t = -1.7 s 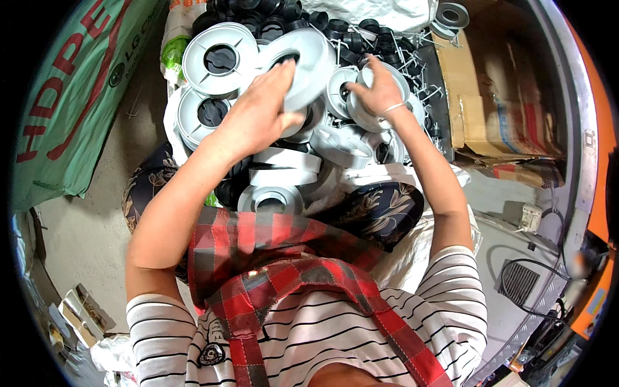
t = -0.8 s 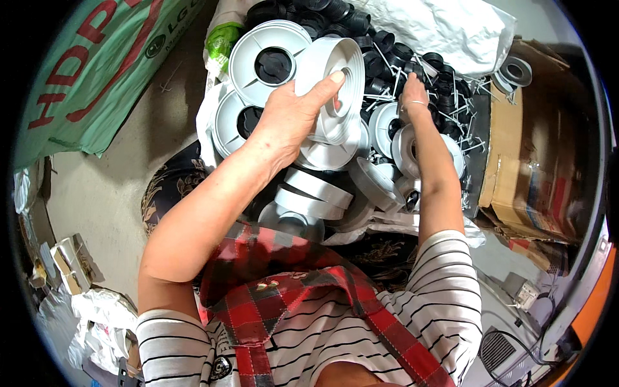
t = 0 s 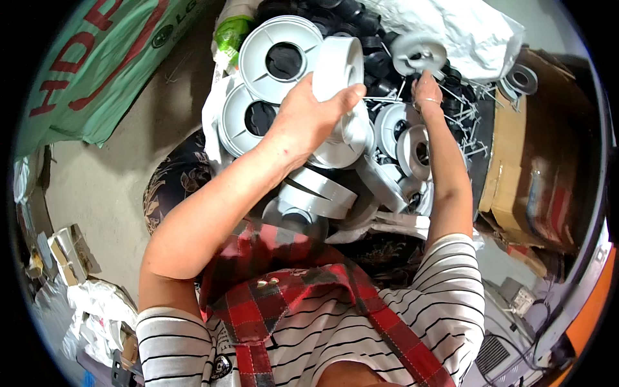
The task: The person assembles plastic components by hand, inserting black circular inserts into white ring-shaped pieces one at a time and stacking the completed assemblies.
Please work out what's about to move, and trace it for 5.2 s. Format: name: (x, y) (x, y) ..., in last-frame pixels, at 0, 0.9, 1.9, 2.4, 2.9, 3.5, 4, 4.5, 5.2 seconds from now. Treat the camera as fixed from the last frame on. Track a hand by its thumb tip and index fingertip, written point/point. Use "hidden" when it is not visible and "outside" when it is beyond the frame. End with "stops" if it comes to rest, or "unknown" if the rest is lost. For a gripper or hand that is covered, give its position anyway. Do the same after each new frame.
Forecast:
white plastic ring: (339, 82) (385, 154) (375, 134) (371, 126) stops
white plastic ring: (382, 184) (382, 184) (389, 116) (325, 67) (373, 123) (383, 179) (312, 79) (300, 83) (300, 83)
white plastic ring: hidden hidden hidden hidden hidden hidden (449, 165) (442, 99) (371, 99)
black round insert: hidden (398, 151) (381, 131) (373, 121) stops
black round insert: hidden hidden hidden hidden (398, 123) (402, 159) (308, 76) (300, 82) (300, 82)
left hand: (362, 92)/(350, 88) (393, 153)/(400, 145) (373, 89)/(376, 95) (335, 50)/(341, 63) (373, 93)/(384, 98) (395, 140)/(403, 140) (360, 128)/(340, 65) (390, 120)/(384, 66) (387, 111)/(383, 105)
right hand: (415, 82)/(422, 77) (399, 160)/(404, 151) (404, 149)/(406, 112) (382, 64)/(380, 56) (390, 134)/(404, 91) (410, 143)/(412, 140) (408, 126)/(422, 119) (492, 112)/(469, 98) (419, 135)/(441, 105)

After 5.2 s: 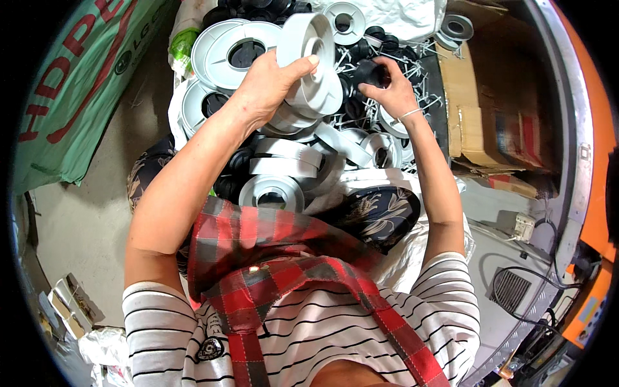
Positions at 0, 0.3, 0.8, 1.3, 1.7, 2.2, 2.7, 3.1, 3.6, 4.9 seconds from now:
white plastic ring: (308, 63) (328, 84) (332, 101) (330, 85) (313, 39) (276, 27) (276, 27) (276, 27) (276, 27) hidden
white plastic ring: (343, 145) (343, 145) (343, 145) (343, 145) (345, 145) (361, 101) (298, 56) (322, 85) (325, 101) (287, 38)
black round insert: (369, 75) (350, 86) (350, 106) (347, 92) (322, 51) hidden hidden hidden hidden hidden
black round insert: hidden hidden hidden hidden hidden hidden (348, 89) (342, 86) (350, 102) (288, 27)
left hand: (317, 60)/(316, 62) (329, 75)/(336, 79) (329, 75)/(339, 89) (340, 100)/(338, 87) (306, 76)/(285, 63) (328, 56)/(338, 72) (308, 44)/(307, 51) (324, 67)/(331, 76) (328, 77)/(344, 83) (305, 80)/(295, 32)
right hand: (362, 89)/(377, 61) (340, 111)/(349, 61) (361, 132)/(335, 95) (359, 80)/(348, 113) (346, 163)/(351, 141) (415, 78)/(380, 80) (361, 117)/(362, 98) (334, 107)/(346, 61) (358, 125)/(341, 80) (374, 68)/(373, 75)

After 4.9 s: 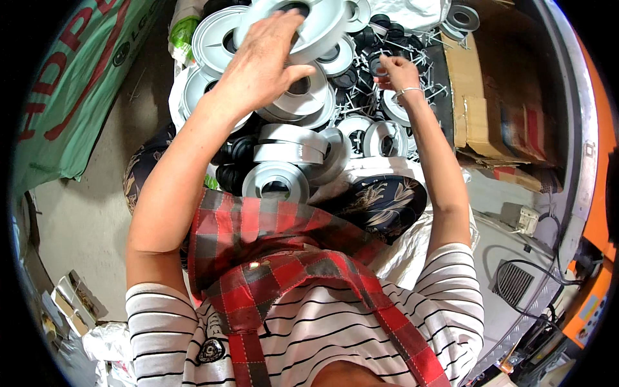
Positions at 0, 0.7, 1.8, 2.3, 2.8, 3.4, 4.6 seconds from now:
white plastic ring: (293, 21) (265, 32) stops
white plastic ring: (293, 136) (290, 166) (330, 118) (328, 109) (345, 63) (282, 20) (282, 20)
white plastic ring: (288, 154) (288, 154) (288, 154) (288, 154) (288, 154) (339, 140) (338, 77)
black round insert: (293, 12) (269, 20) (269, 20) (269, 20) (269, 20) hidden hidden
black round insert: (380, 66) (380, 78) (349, 125) (346, 120) (373, 65) (283, 17) (283, 17)
left hand: (311, 66)/(301, 16) (292, 186)/(304, 160) (336, 86)/(346, 89) (332, 84)/(344, 85) (352, 104)/(347, 77) (333, 96)/(326, 63) (339, 54)/(348, 61)
right hand: (380, 55)/(378, 62) (390, 77)/(386, 82) (355, 143)/(347, 92) (352, 141)/(347, 84) (362, 77)/(345, 102) (354, 133)/(367, 118) (353, 98)/(366, 67)

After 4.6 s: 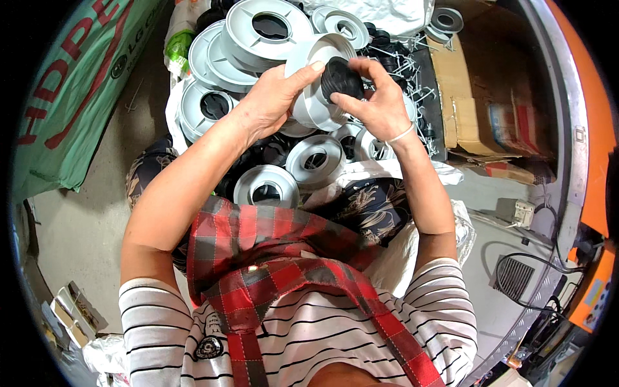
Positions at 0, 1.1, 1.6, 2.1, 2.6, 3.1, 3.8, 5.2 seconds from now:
white plastic ring: (240, 60) (240, 60) (240, 60) (241, 65) (254, 53) (254, 48) hidden hidden
white plastic ring: (253, 46) (253, 46) (253, 46) (254, 47) (271, 43) (273, 45) outside hidden
white plastic ring: (269, 29) (269, 29) (269, 29) (267, 36) (288, 39) (292, 43) outside hidden
white plastic ring: (321, 82) (303, 91) (347, 67) (274, 21) (310, 33) (314, 38) (572, 169) hidden
white plastic ring: (207, 54) (207, 54) (207, 54) (214, 52) (228, 49) (230, 49) hidden hidden
black round insert: (292, 88) (292, 88) (292, 88) (292, 88) (292, 88) (292, 88) (292, 88) (305, 90)
black round insert: (341, 81) (338, 88) (344, 63) (292, 14) (323, 30) (325, 37) hidden hidden
left hand: (320, 61)/(331, 68) (311, 75)/(327, 79) (305, 120)/(307, 58) (208, 37)/(203, 50) (219, 30)/(221, 37) (206, 25)/(235, 34) unknown
right hand: (337, 103)/(348, 73) (333, 114)/(350, 96) (385, 48)/(355, 58) (290, 22)/(307, 6) (320, 36)/(336, 27) (320, 46)/(341, 38) (473, 138)/(484, 103) (303, 91)/(300, 97)

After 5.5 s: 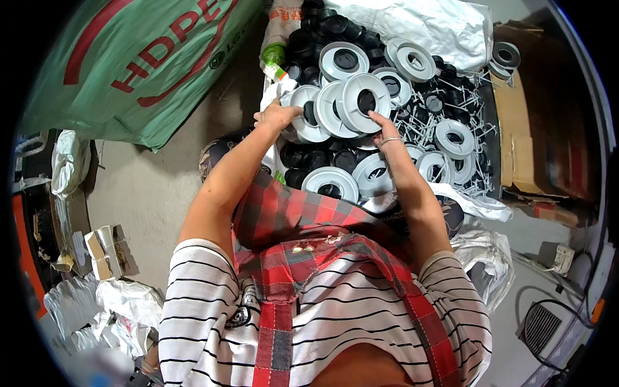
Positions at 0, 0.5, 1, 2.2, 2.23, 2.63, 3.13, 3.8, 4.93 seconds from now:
white plastic ring: (339, 108) (360, 80) hidden hidden hidden hidden hidden hidden hidden
white plastic ring: (365, 103) (401, 100) hidden hidden hidden hidden hidden hidden hidden
white plastic ring: (343, 63) (343, 63) (343, 63) (349, 56) (350, 56) (355, 31) (367, 58) hidden hidden
white plastic ring: (330, 189) (330, 189) (330, 189) (330, 189) (330, 189) (330, 189) (330, 189) (330, 189) (330, 136)
white plastic ring: (308, 113) (311, 74) hidden hidden hidden hidden hidden hidden hidden
white plastic ring: hidden hidden (381, 202) (364, 129) (363, 129) (404, 104) (401, 120) hidden hidden
white plastic ring: hidden hidden (351, 81) (351, 81) (351, 81) (351, 81) (401, 73) hidden hidden
black round insert: (367, 101) (405, 99) hidden hidden hidden hidden hidden hidden hidden
left hand: (298, 112)/(273, 108) (316, 91)/(302, 90) unknown
right hand: (369, 113)/(369, 114) (404, 111)/(406, 103) unknown

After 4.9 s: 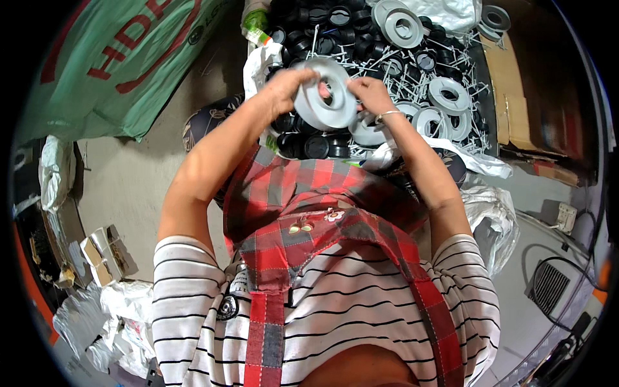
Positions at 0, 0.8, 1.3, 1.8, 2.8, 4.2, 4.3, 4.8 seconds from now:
white plastic ring: (326, 93) (344, 65) (350, 71) (315, 25) (315, 20) stops
white plastic ring: (370, 126) (370, 126) (370, 126) (376, 128) (344, 65) (340, 64) (340, 65) (329, 48)
black round insert: hidden (360, 70) (368, 78) (350, 56) (315, 20) stops
black round insert: hidden hidden hidden hidden (363, 71) (353, 61) (354, 61) hidden
left hand: (315, 72)/(322, 76) (348, 43)/(349, 62) (356, 45)/(364, 65) (369, 45)/outside (356, 44)/(351, 60) (350, 38)/(355, 48) (348, 39)/(353, 49) (351, 55)/(327, 54)
right hand: (346, 84)/(352, 89) (352, 83)/(375, 47) (361, 72)/(375, 77) (376, 108)/(401, 102) (357, 88)/(373, 57) (357, 91)/(362, 76) (346, 90)/(350, 78) (394, 57)/(381, 69)

